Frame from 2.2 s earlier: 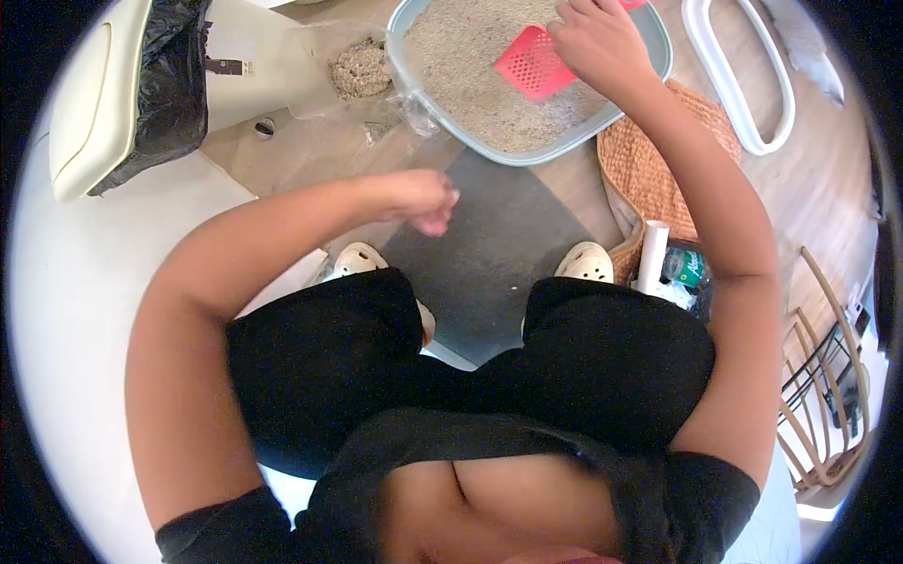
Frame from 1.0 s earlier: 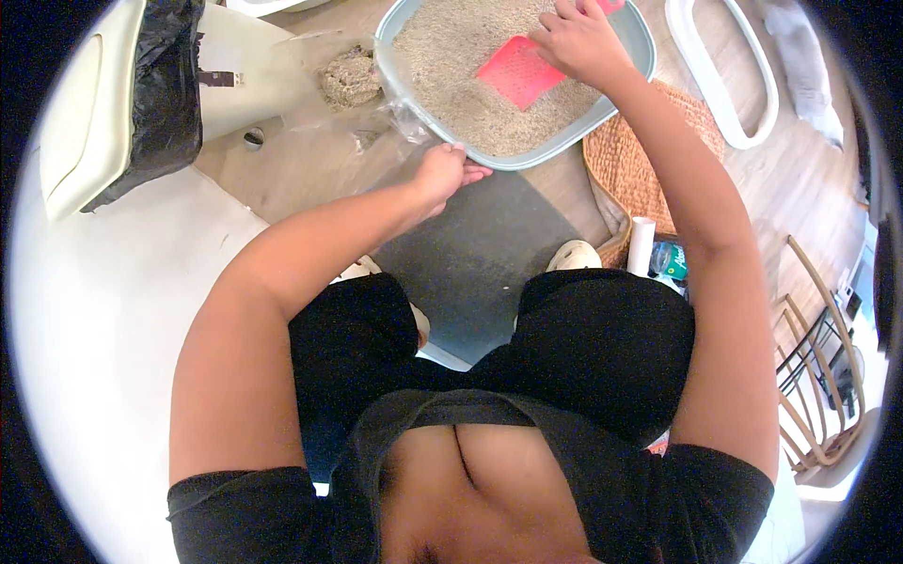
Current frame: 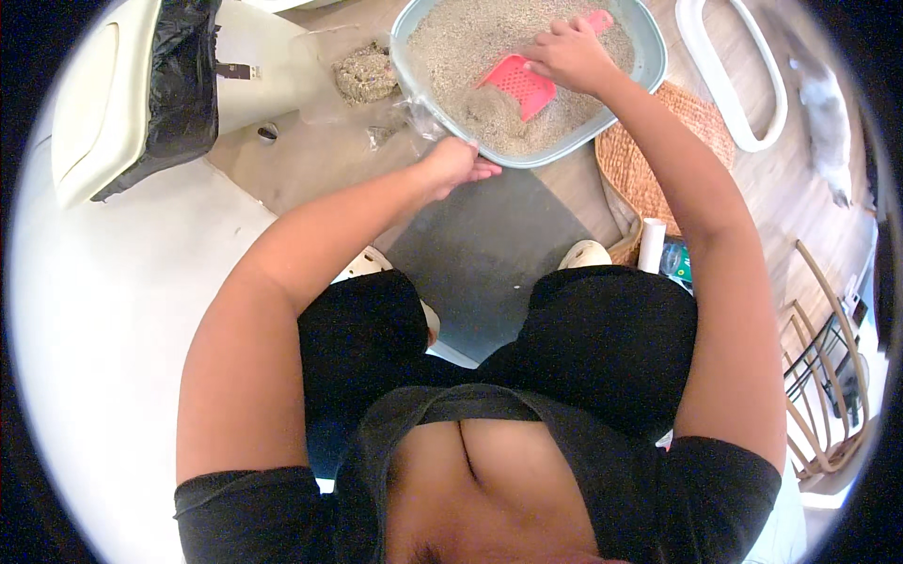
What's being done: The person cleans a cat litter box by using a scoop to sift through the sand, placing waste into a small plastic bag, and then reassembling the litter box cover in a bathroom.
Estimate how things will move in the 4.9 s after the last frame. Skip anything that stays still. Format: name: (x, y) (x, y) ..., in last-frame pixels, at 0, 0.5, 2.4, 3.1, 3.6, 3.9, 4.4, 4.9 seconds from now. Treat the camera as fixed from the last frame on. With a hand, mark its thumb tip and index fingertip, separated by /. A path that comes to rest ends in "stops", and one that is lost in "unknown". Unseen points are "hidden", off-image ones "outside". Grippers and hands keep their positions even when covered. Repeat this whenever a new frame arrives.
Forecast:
pink litter scoop: (522, 86) (549, 82) (524, 87) (549, 59) (560, 41) (550, 50) (551, 31) (325, 58)
left hand: (476, 141)/(488, 150) (475, 143)/(484, 152) (315, 70)/(321, 51) (320, 66)/(322, 48) (320, 69)/(322, 47) (321, 70)/(324, 45) (326, 78)/(323, 46) (315, 90)/(299, 35)
right hand: (530, 66)/(526, 53) (579, 68)/(573, 64) (553, 63)/(551, 58) (598, 43)/(593, 41) (605, 36)/(601, 31) (601, 36)/(599, 32) (603, 22)/(597, 16) (372, 46)/(369, 16)

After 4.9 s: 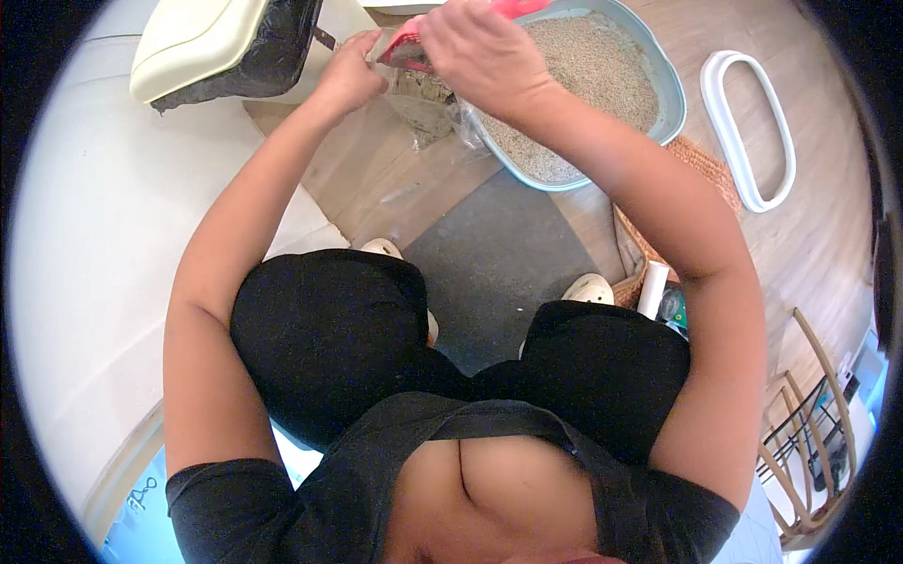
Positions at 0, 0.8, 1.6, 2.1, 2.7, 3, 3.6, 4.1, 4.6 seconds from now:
pink litter scoop: (409, 45) (617, 76) (589, 123) (584, 126) (566, 141) (580, 130) (582, 150) (545, 156) (524, 140)
light blue litter box: (576, 85) (576, 85) (576, 85) (562, 99) stops
left hand: (381, 80)/(380, 30) (384, 86)/(389, 32) (392, 63)/(406, 33) (504, 161)/(518, 176) (509, 162)/(521, 182) (509, 162)/(515, 176) (514, 163)/(518, 164) stops
right hand: (449, 46)/(453, 23) (644, 57)/(647, 47) (604, 101)/(609, 97) (601, 107)/(603, 105) (593, 138)/(599, 129) (620, 159)/(617, 137) (615, 162)/(618, 163) (559, 186)/(561, 184) (527, 166)/(530, 167)

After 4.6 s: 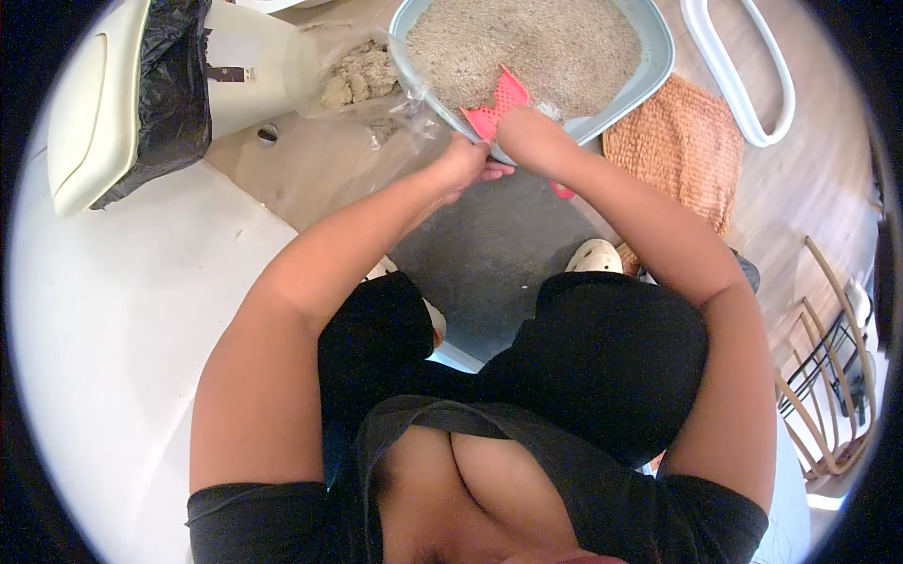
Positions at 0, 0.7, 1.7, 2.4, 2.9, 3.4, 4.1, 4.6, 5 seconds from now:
pink litter scoop: (495, 109) (497, 62) (527, 57) (540, 90) (508, 91) (500, 63) (513, 82) (488, 59) (506, 48)
right hand: (504, 138)/(508, 137) (517, 66)/(517, 83) (579, 74)/(573, 75) (591, 105)/(593, 108) (533, 107)/(544, 120) (539, 79)/(539, 80) (552, 99)/(562, 107) (524, 65)/(528, 77) (552, 65)/(554, 69)

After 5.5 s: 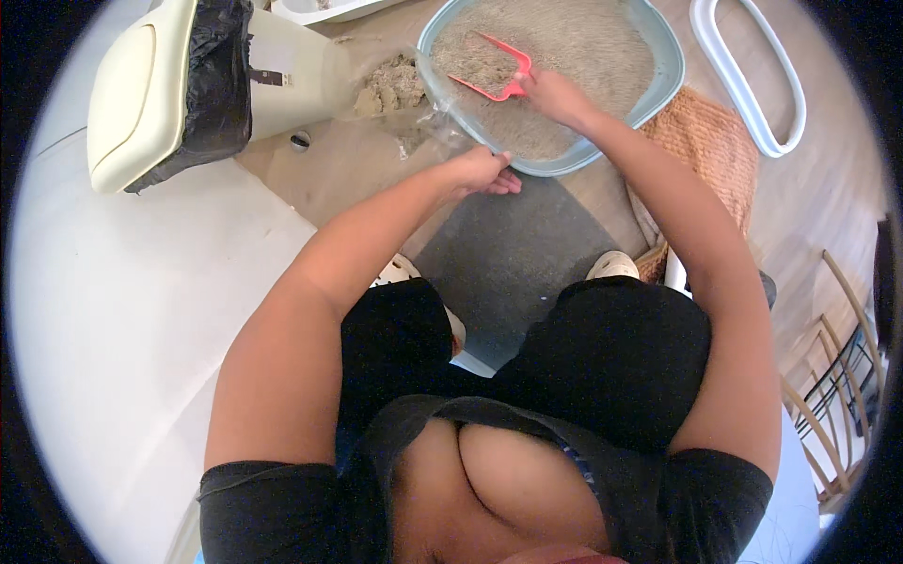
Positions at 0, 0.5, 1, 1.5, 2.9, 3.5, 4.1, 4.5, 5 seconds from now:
pink litter scoop: (494, 68) (545, 63) (553, 70) (580, 58) (570, 55) (360, 55) (389, 56) (463, 1) (572, 43)
left hand: (507, 153)/(513, 165) (506, 156)/(500, 172) (471, 164)/(459, 149) (346, 60)/(348, 48) (344, 89)/(352, 63) (320, 98)/(329, 59) (330, 92)/(333, 52) (336, 90)/(338, 55) (344, 61)/(334, 49)
right hand: (514, 77)/(523, 86) (593, 82)/(587, 91) (614, 102)/(607, 112) (630, 99)/(623, 104) (625, 82)/(632, 85) (433, 76)/(429, 48) (467, 84)/(450, 54) (526, 32)/(518, 12) (616, 73)/(617, 73)

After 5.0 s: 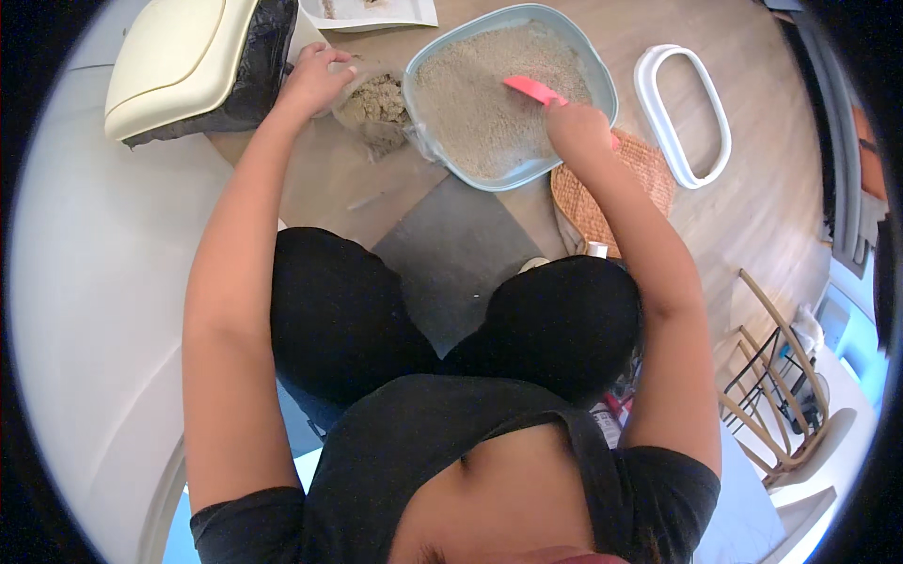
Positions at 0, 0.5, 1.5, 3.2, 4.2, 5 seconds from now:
pink litter scoop: (535, 90) (474, 55) (535, 137) (566, 69) (531, 90) (530, 102)
left hand: (353, 70)/(345, 57) (360, 69)/(354, 57) (359, 68)/(353, 59) (352, 71)/(347, 71) (350, 81)/(355, 62) (373, 64)/(377, 47)
right hand: (564, 117)/(565, 117) (504, 76)/(507, 74) (569, 167)/(567, 157) (613, 102)/(596, 86) (574, 138)/(567, 125) (556, 162)/(560, 149)

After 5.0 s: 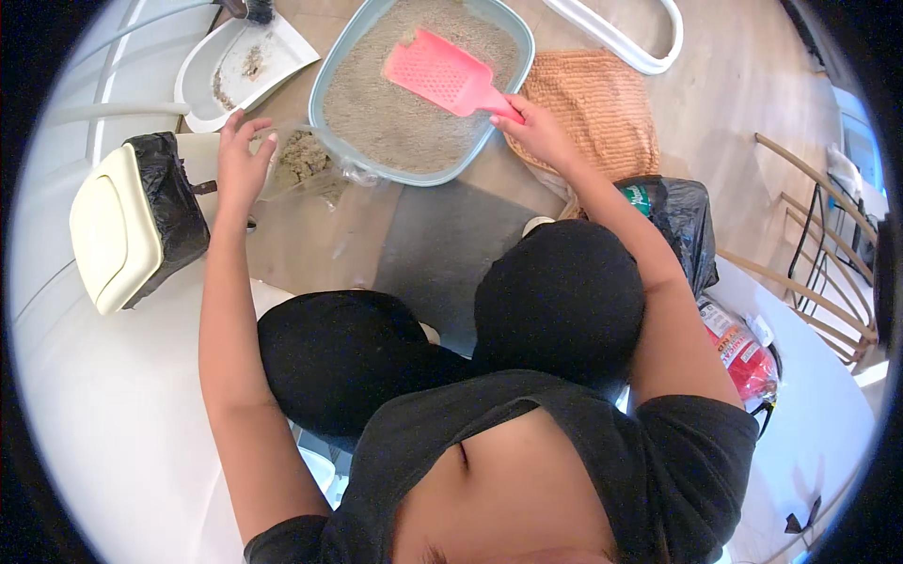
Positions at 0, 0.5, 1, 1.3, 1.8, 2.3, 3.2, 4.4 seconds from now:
pink litter scoop: (443, 75) (465, 83) (344, 141) (298, 146) (324, 179) stops
light blue litter box: (420, 82) (420, 82) (420, 82) (420, 82) (425, 78) (429, 74) (450, 35) (447, 37)
white litter box rim: (615, 17) (615, 17) (615, 17) (615, 17) (615, 17) outside (449, 25) (448, 28)
left hand: (271, 137)/(266, 119) (358, 154)/(360, 148) (406, 253)/(405, 235) (426, 223)/(419, 211) (421, 187)/(417, 194) (435, 179)/(431, 173) (391, 100)/(387, 106) (402, 96)/(396, 106)
right hand: (494, 122)/(495, 104) (505, 136)/(507, 121) (437, 140)/(407, 117) (345, 148)/(327, 135) (500, 8)/outside (589, 28)/(583, 10) (489, 103)/(472, 99) (536, 40)/(554, 38)

